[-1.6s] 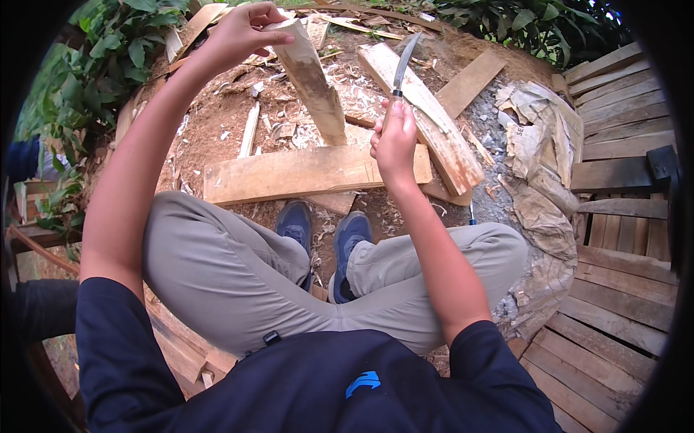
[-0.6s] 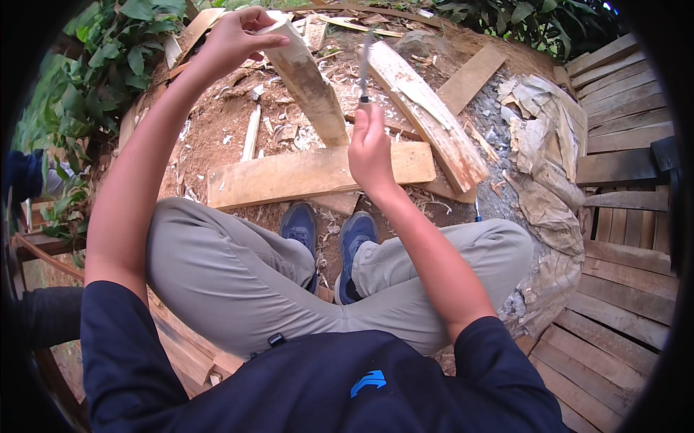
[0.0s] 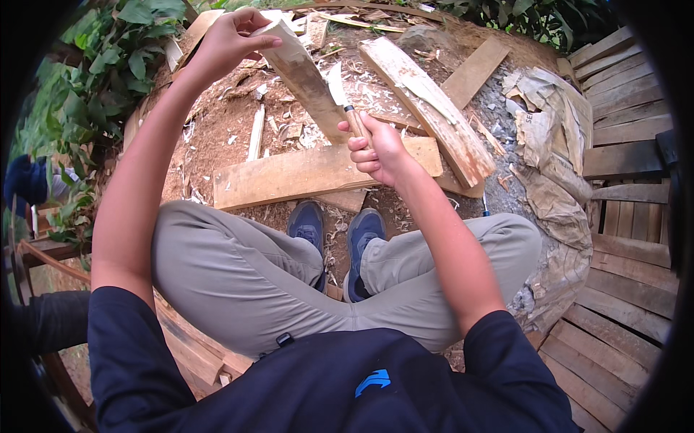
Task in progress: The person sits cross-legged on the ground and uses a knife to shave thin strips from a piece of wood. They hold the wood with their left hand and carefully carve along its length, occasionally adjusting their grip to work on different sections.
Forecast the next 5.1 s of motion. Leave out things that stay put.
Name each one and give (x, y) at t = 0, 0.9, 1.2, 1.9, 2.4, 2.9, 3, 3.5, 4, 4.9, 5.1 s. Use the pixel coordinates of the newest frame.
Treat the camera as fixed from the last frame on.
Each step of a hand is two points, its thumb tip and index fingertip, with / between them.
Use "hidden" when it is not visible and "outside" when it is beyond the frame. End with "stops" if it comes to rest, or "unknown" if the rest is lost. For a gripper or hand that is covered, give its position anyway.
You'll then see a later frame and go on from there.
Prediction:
curved knife with wooden handle: (345, 102) (364, 91) (348, 112) (345, 106) (349, 103) (358, 78) (375, 72) (349, 106) (344, 105) (357, 133) (366, 97)
short wood slab with dark patches: (307, 82) (312, 86) (311, 85) (280, 77) (310, 78) (310, 78) (314, 80) (316, 79) (316, 83) (320, 91) (314, 87)
left hand: (279, 39)/(271, 30) (282, 41)/(272, 31) (281, 41)/(271, 33) (241, 36)/(240, 26) (276, 36)/(270, 27) (274, 39)/(271, 28) (276, 38)/(276, 27) (276, 44)/(279, 28) (275, 52)/(280, 33) (269, 52)/(277, 34) (269, 52)/(274, 34)
right hand: (362, 114)/(347, 128) (370, 103)/(361, 117) (356, 120)/(361, 127) (351, 122)/(348, 140) (356, 109)/(358, 119) (360, 97)/(363, 108) (363, 96)/(364, 107) (356, 110)/(362, 123) (350, 116)/(359, 125) (359, 135)/(366, 142) (370, 114)/(372, 124)

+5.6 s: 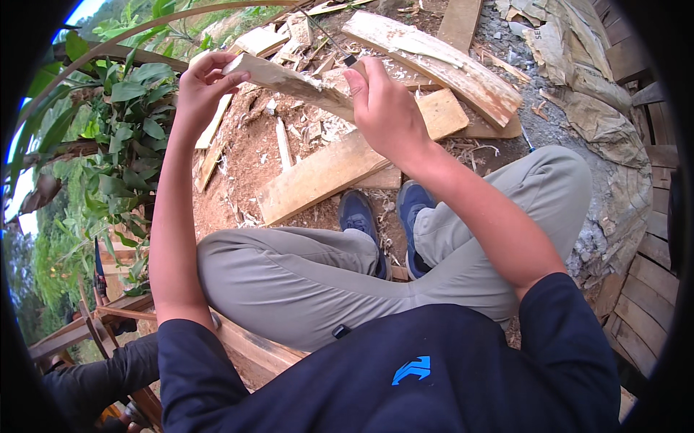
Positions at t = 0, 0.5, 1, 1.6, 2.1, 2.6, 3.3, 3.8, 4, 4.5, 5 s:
curved knife with wooden handle: (346, 56) (357, 62) (352, 84) (351, 96) (352, 66) (347, 97) (348, 99) (346, 64) (349, 101) (355, 78) (351, 96)
right hand: (353, 78)/(365, 80) (356, 93)/(366, 100) (355, 103)/(368, 107) (360, 104)/(369, 112) (355, 88)/(365, 91) (357, 102)/(360, 119) (355, 105)/(368, 115) (356, 73)/(361, 91) (354, 98)/(366, 113) (362, 82)/(365, 99) (353, 100)/(364, 112)

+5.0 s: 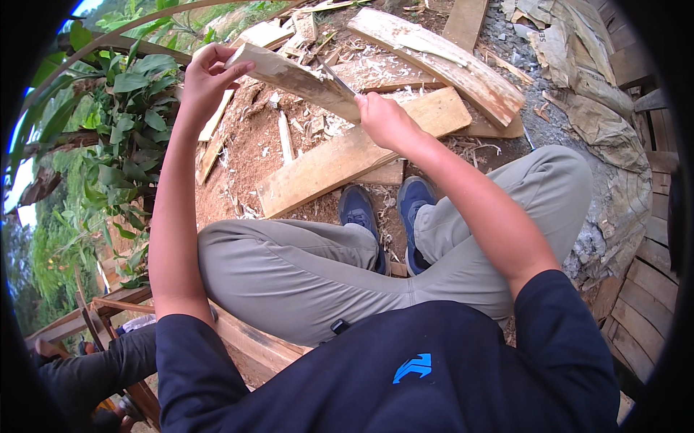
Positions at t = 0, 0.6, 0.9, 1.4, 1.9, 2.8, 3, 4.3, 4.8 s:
curved knife with wooden handle: (351, 92) (347, 92) (345, 93) (355, 81) (353, 57) (399, 61) (344, 89) (348, 87) (368, 65)
short wood slab with dark patches: (304, 83) (302, 84) (299, 85) (300, 86) (305, 86) (302, 84) (296, 84) (296, 83) (277, 69)
left hand: (249, 65)/(236, 62) (248, 65)/(236, 61) (246, 66)/(233, 63) (246, 66)/(235, 63) (246, 66)/(234, 64) (248, 62)/(237, 60) (243, 65)/(234, 62) (248, 61)/(235, 58) (224, 35)/(220, 23)
right hand: (353, 95)/(364, 108) (354, 92)/(366, 108) (352, 101)/(360, 117) (353, 88)/(363, 98) (359, 65)/(359, 87) (389, 71)/(374, 86) (352, 89)/(357, 109) (347, 116)/(357, 111) (343, 114)/(367, 83)

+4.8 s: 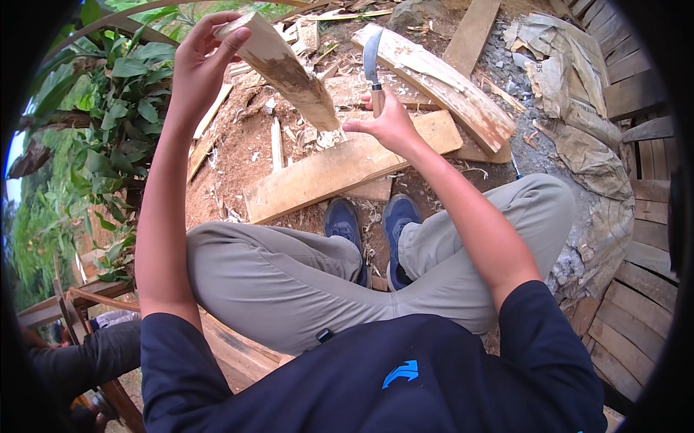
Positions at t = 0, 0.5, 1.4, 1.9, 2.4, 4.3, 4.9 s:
curved knife with wooden handle: (374, 81) (372, 76) (390, 67) (402, 54) (373, 86) (354, 125) (366, 129)
short wood slab with dark patches: (290, 74) (309, 84) (344, 99) (329, 109) (323, 151) (323, 146) (329, 150)
left hand: (243, 31)/(240, 17) (223, 19)/(208, 19) (345, 127)/(352, 130) (312, 118)/(344, 127) (302, 172)/(299, 166) (310, 173)/(288, 152) (317, 170)/(300, 155)
right hand: (344, 127)/(370, 99) (345, 127)/(363, 96) (354, 92)/(367, 86) (371, 79)/(387, 78) (372, 102)/(387, 107) (357, 133)/(370, 140) (371, 137)/(384, 145)

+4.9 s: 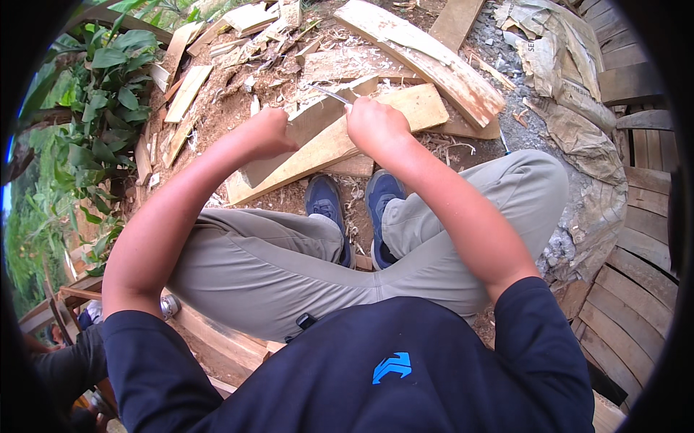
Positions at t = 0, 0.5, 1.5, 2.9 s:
curved knife with wooden handle: (345, 102) (346, 114) (360, 119) (388, 148)
short wood slab with dark patches: (306, 124) (303, 133) (331, 149) (372, 163)
left hand: (293, 146)/(276, 132) (281, 156)/(272, 147) (327, 172)/(317, 161) (382, 241)/(380, 224)
right hand: (350, 110)/(364, 119) (357, 122)/(367, 130) (368, 123)/(382, 129) (363, 165)/(369, 170)

